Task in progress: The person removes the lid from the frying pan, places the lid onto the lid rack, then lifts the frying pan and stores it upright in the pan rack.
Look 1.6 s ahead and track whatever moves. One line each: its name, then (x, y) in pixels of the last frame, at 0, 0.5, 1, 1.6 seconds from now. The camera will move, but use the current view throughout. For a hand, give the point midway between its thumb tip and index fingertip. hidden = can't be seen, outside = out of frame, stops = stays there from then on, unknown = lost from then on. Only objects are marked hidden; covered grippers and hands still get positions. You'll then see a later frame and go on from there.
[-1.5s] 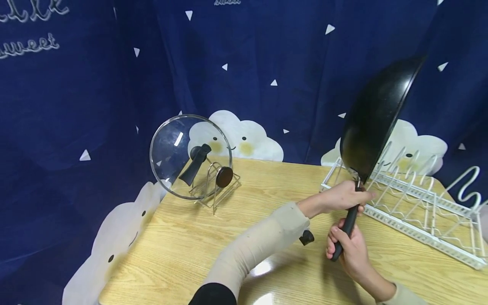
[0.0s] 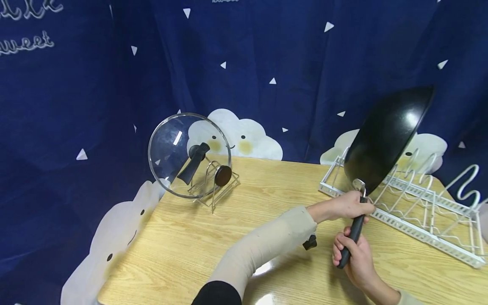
black frying pan: (384, 140) (386, 148) stops

